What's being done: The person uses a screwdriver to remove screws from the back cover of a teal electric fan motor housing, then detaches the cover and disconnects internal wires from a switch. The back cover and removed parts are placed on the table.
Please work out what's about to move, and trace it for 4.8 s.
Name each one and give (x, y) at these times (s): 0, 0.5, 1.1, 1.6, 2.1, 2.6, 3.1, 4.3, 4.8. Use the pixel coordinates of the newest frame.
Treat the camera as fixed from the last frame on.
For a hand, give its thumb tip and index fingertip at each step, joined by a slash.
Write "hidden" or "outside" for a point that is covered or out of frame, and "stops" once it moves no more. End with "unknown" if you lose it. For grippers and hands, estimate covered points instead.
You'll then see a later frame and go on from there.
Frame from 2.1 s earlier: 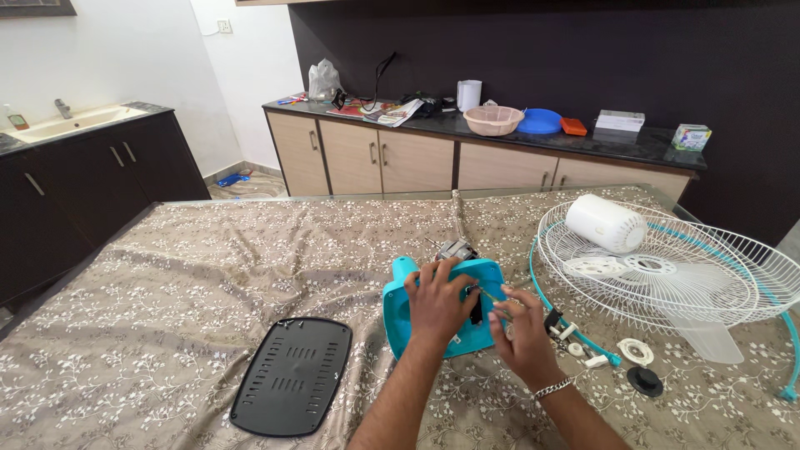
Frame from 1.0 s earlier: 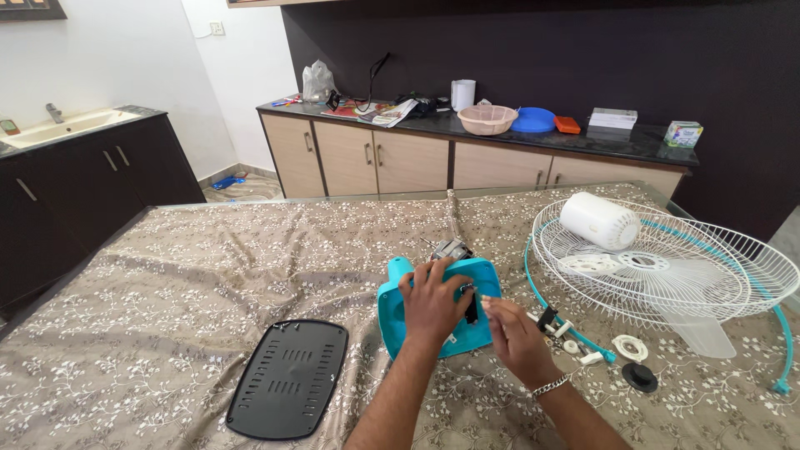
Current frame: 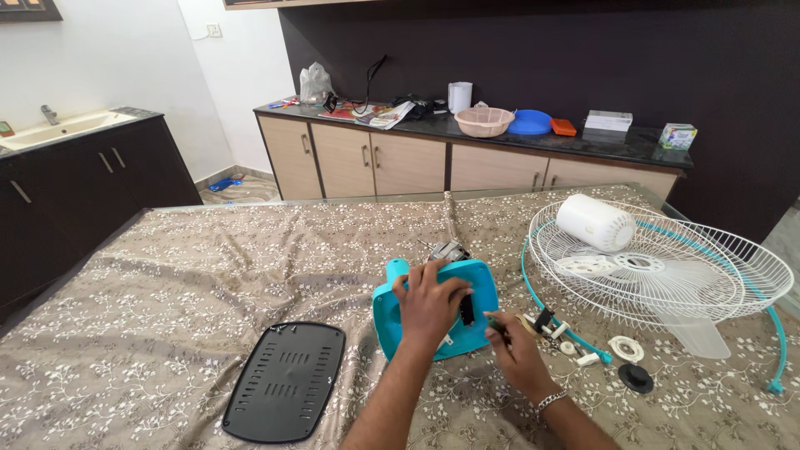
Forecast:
green-handled screwdriver: (496, 326) (487, 330) (473, 342) (465, 346) (475, 344) (489, 333) (475, 314) (501, 334) (524, 325)
black push-button switch block: (468, 309) (468, 309) (468, 309) (468, 309) (468, 309) (468, 309) (471, 300) (494, 324) (510, 332)
left hand: (468, 291)/(463, 287) (474, 290)/(462, 286) (423, 306)/(414, 300) (329, 375)/(317, 377) (328, 349)/(317, 348) (401, 325)/(383, 307) (395, 319)/(385, 309) (447, 362)/(442, 331) (436, 353)/(433, 334)
right hand: (488, 333)/(487, 315) (482, 335)/(485, 321) (471, 352)/(469, 336) (465, 356)/(463, 341) (469, 351)/(474, 341) (472, 332)/(489, 315) (461, 318)/(480, 306) (487, 343)/(497, 325) (520, 332)/(523, 325)

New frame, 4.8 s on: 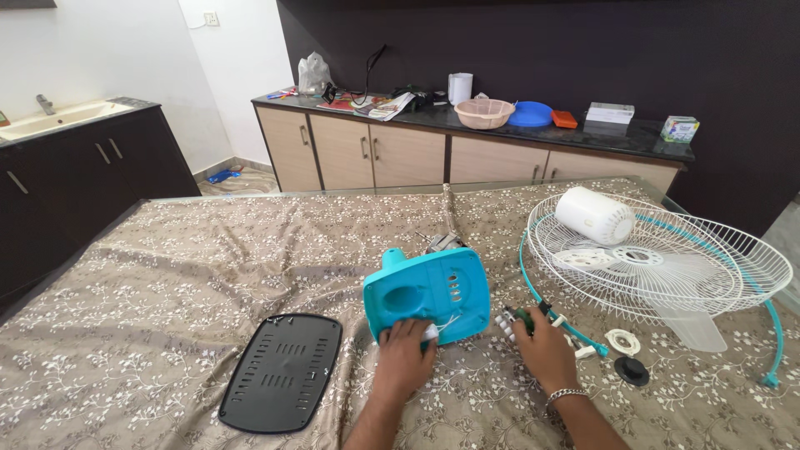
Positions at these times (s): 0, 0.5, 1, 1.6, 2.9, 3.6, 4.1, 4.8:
green-handled screwdriver: (522, 316) (509, 324) (509, 322) (500, 321) stops
black push-button switch block: (509, 323) (496, 334) (502, 331) (535, 329) stops
white capacitor with wires: (430, 333) (429, 330) (426, 327) (456, 324) (446, 334) (450, 337) stops
left hand: (434, 343)/(431, 324) (426, 340)/(430, 322) (427, 336)/(427, 318) (465, 320)/(462, 309) (464, 329)/(461, 328) (468, 333)/(469, 327) stops
right hand: (519, 323)/(522, 316) (504, 333)/(517, 332) (495, 339)/(512, 318) (504, 335)/(498, 307) (482, 342)/(485, 330) (487, 341)/(491, 334) stops

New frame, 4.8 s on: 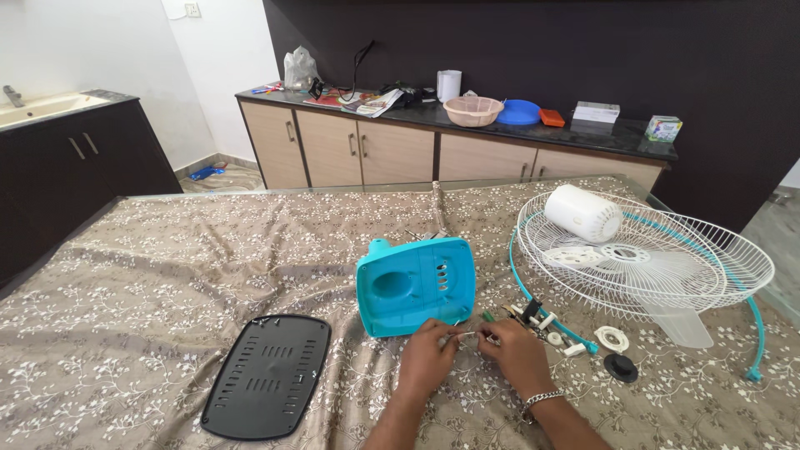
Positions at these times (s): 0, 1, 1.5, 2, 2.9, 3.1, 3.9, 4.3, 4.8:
left hand: (459, 339)/(460, 333) (454, 344)/(457, 336) (464, 350)/(462, 347) (464, 353)/(463, 350) (461, 353)/(464, 348) stops
right hand: (479, 341)/(483, 330) (489, 335)/(493, 310) (487, 320)/(479, 315) (486, 324)/(490, 317) (479, 338)/(483, 333) (480, 341)/(482, 335) (478, 338)/(483, 336) stops

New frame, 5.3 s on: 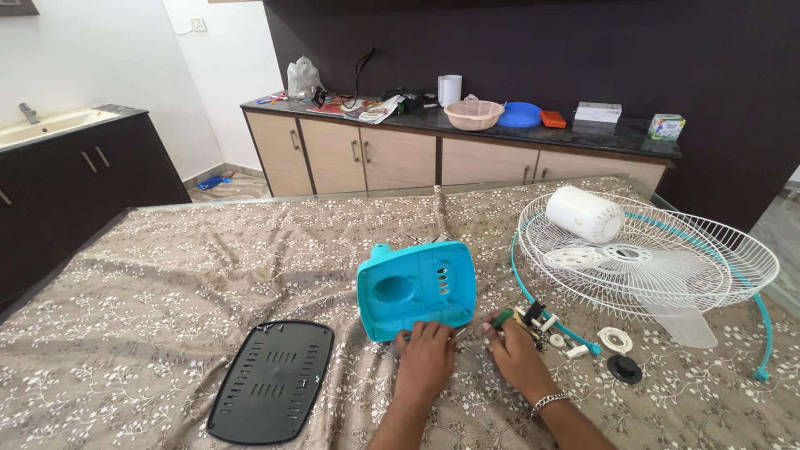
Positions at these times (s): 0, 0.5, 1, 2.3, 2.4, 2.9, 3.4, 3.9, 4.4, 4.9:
green-handled screwdriver: (502, 319) (487, 325) stops
left hand: (453, 342)/(452, 336) (450, 340)/(456, 332) (451, 340)/(455, 332) (464, 358)/(460, 356) stops
right hand: (487, 327)/(489, 327) (471, 345)/(474, 316) (479, 340)/(485, 332) (486, 337)/(480, 333) (483, 338)/(481, 332) (476, 341)/(486, 339) stops

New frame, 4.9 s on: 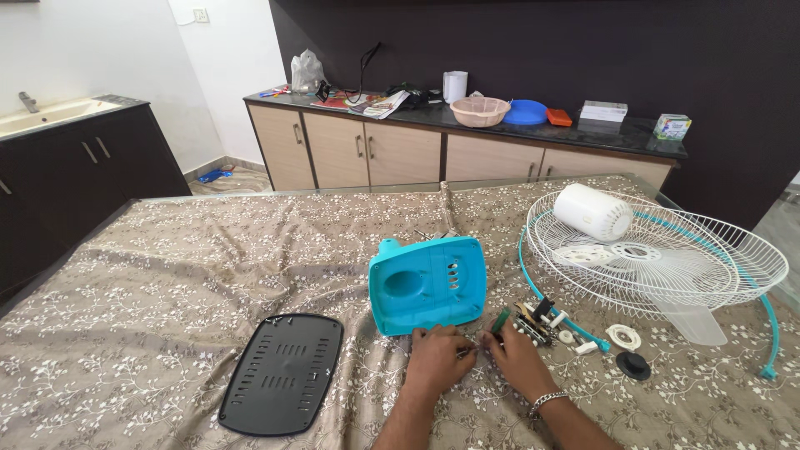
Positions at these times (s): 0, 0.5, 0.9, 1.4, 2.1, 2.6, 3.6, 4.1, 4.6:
white capacitor with wires: hidden hidden hidden hidden (469, 360) (478, 349) hidden hidden (498, 376)
left hand: (474, 355)/(469, 350) (473, 355)/(468, 351) (473, 355)/(467, 351) (467, 340)/(468, 332) (465, 334)/(459, 330) (462, 331)/(459, 328) (463, 328)/(460, 326) (465, 336)/(468, 338) (465, 334)/(466, 330)
right hand: (484, 334)/(493, 334) (482, 335)/(493, 336) (481, 337)/(490, 339) (495, 328)/(504, 306) (473, 339)/(471, 328) (479, 334)/(481, 308) (482, 337)/(482, 329) (485, 345)/(479, 334) (477, 336)/(473, 342)

